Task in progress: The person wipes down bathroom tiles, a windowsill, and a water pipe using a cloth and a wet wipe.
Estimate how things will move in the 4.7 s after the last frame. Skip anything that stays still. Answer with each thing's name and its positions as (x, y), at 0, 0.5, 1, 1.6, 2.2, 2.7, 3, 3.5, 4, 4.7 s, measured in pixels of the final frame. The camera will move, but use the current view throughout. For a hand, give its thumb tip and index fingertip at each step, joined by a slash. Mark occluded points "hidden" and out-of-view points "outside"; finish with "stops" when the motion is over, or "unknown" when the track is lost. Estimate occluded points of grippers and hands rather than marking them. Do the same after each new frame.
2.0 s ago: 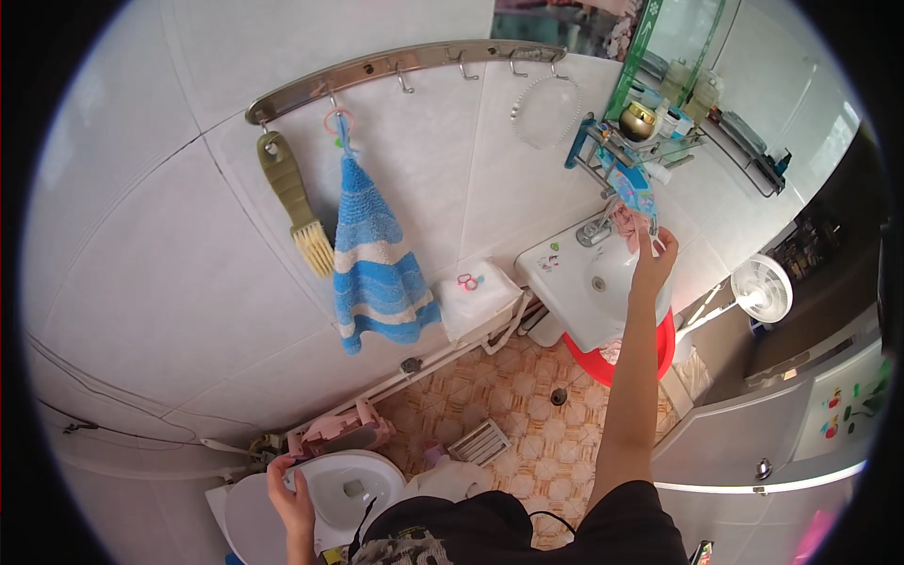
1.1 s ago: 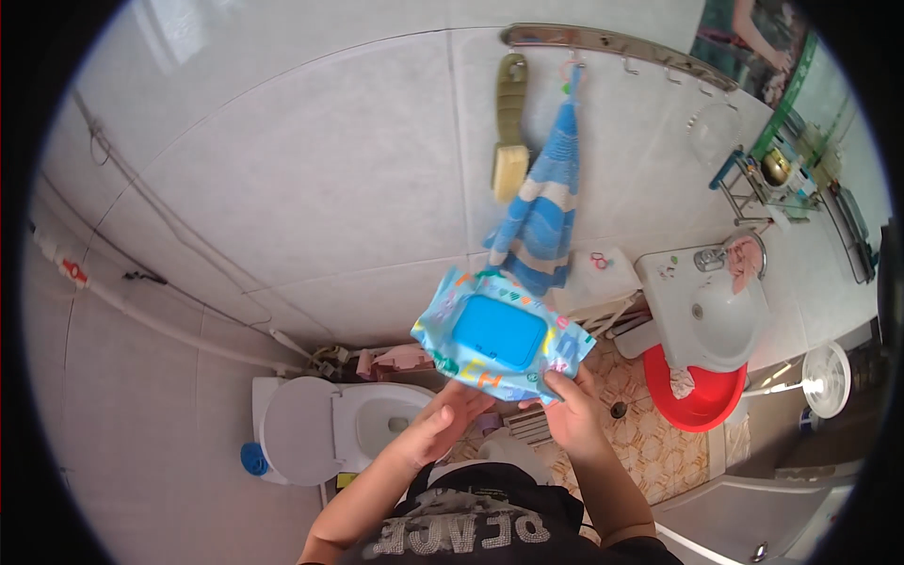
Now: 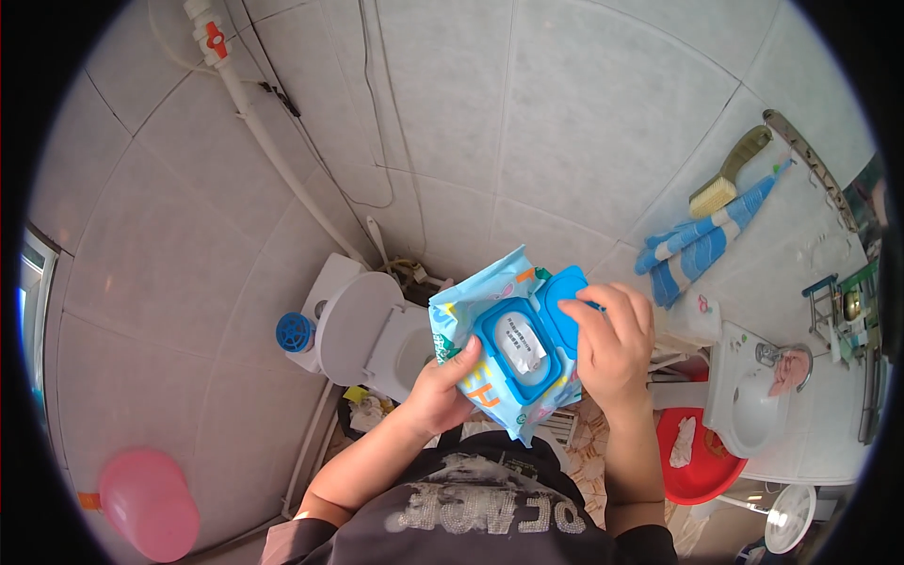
blue wet wipe pack: (508, 345) (506, 344) (511, 345) (505, 338) (490, 318) (495, 313) (497, 315) (502, 320) (514, 332) (507, 335)
white wet wipe: hidden hidden hidden hidden hidden hidden hidden (526, 339) (549, 336) (680, 388)
left hand: (471, 338)/(500, 318) (487, 339)/(499, 323) (511, 350)/(508, 324) (508, 330)/(503, 307) (496, 320)/(483, 298) (506, 334)/(490, 300) (507, 337)/(486, 304) (502, 331)/(486, 297) (516, 335)/(508, 313) (502, 327)/(492, 308)
right hand: (577, 317)/(574, 297) (545, 362)/(544, 351) (540, 331)/(543, 313) (540, 332)/(548, 324) (523, 336)/(528, 329) (526, 333)/(534, 332) (530, 338)/(538, 336) (523, 351)/(544, 335) (568, 341)/(572, 334) (773, 399)/(764, 368)

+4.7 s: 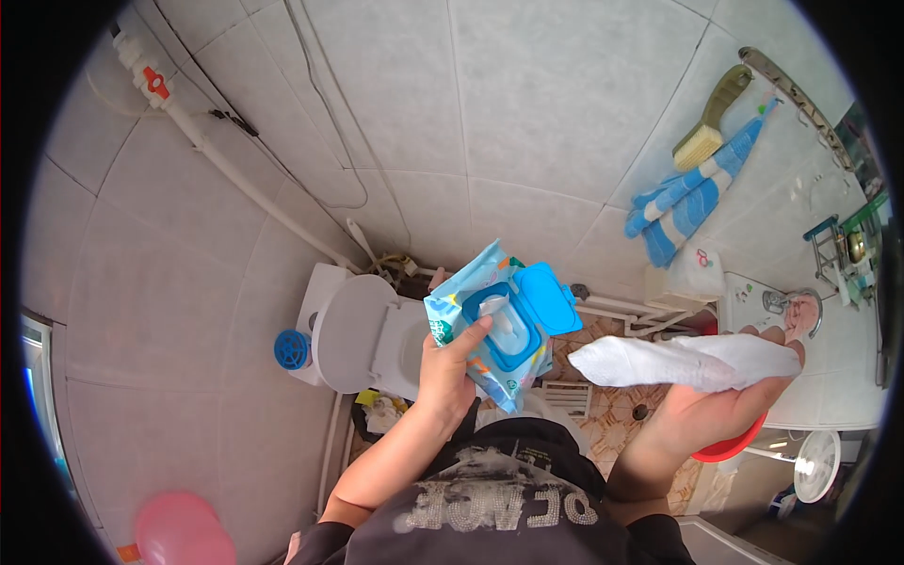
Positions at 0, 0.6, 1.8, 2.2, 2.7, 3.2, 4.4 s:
blue wet wipe pack: (494, 325) (526, 321) (791, 265) (798, 323) (826, 305) (822, 277) (842, 261)
white wet wipe: (685, 362) (564, 400) (598, 389) (715, 379) (763, 343) (791, 317) (596, 290)
left hand: (488, 318)/(476, 299) (489, 329)/(483, 300) (612, 294)/(594, 267) (662, 345)/(672, 327) (627, 317)/(632, 306) (611, 316)/(613, 303) (577, 303)/(577, 303)
right hand: (787, 366)/(775, 332) (542, 353)/(532, 345) (603, 360)/(597, 338) (759, 372)/(764, 365) (813, 330)/(816, 332) (820, 301)/(816, 296) (608, 274)/(608, 253)

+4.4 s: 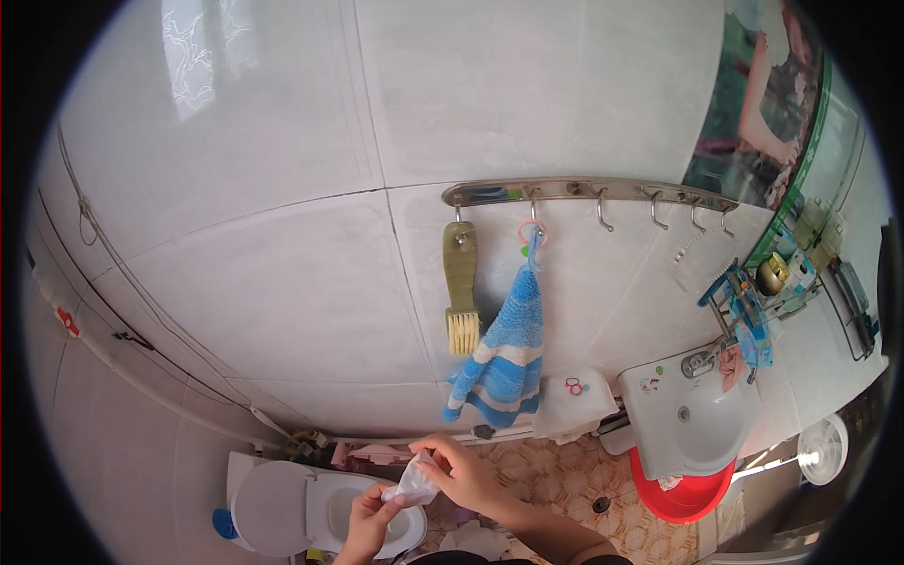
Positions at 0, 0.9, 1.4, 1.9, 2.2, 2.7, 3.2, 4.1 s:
white wet wipe: (414, 483) (306, 500) (202, 416) (61, 242) hidden (44, 264) (50, 260) (56, 259)
left hand: (400, 496)/(402, 494) (277, 513)/(273, 499) unknown
right hand: (422, 467)/(418, 449) (330, 499)/(325, 491) (203, 408)/(205, 405) (53, 214)/(54, 220) unknown

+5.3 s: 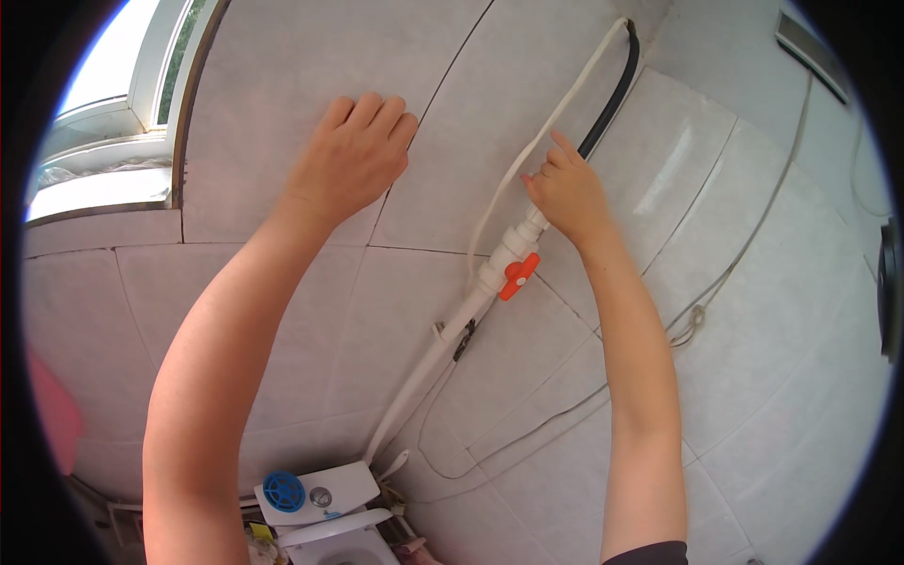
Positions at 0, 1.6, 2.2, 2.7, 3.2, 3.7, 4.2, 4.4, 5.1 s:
white wet wipe: hidden (549, 204) (585, 153) (560, 186) (562, 248) (551, 241) (532, 215) (543, 221) (542, 225)
right hand: (531, 182)/(543, 188) (562, 170)/(546, 170) (570, 166)/(572, 150) (566, 202)/(565, 191) (574, 224)/(572, 217) (569, 212)/(564, 200) (553, 198)/(540, 191) (562, 218)/(551, 213) (546, 231)/(547, 222)

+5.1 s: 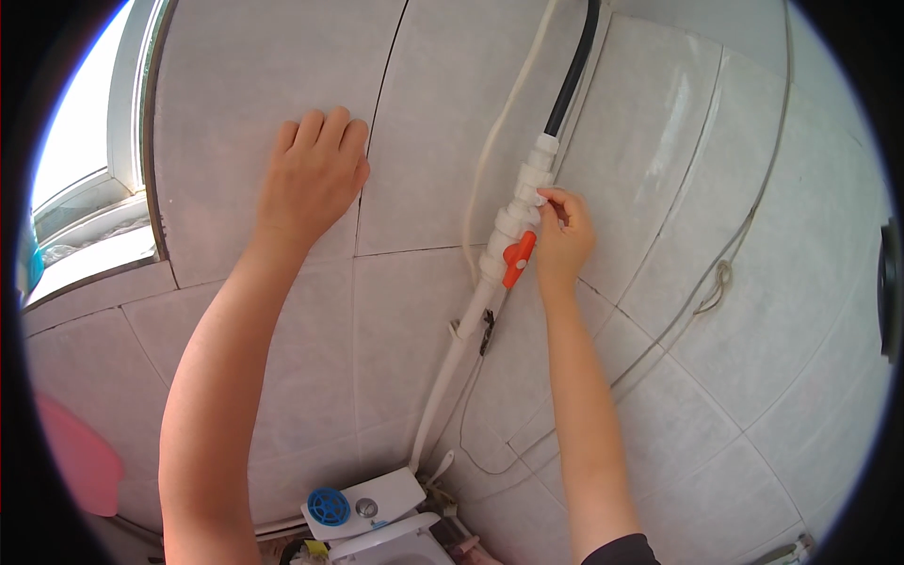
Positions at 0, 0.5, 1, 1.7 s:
right hand: (544, 206)/(543, 196) (548, 188)/(548, 180) (548, 172)/(554, 175) (532, 186)/(542, 189)

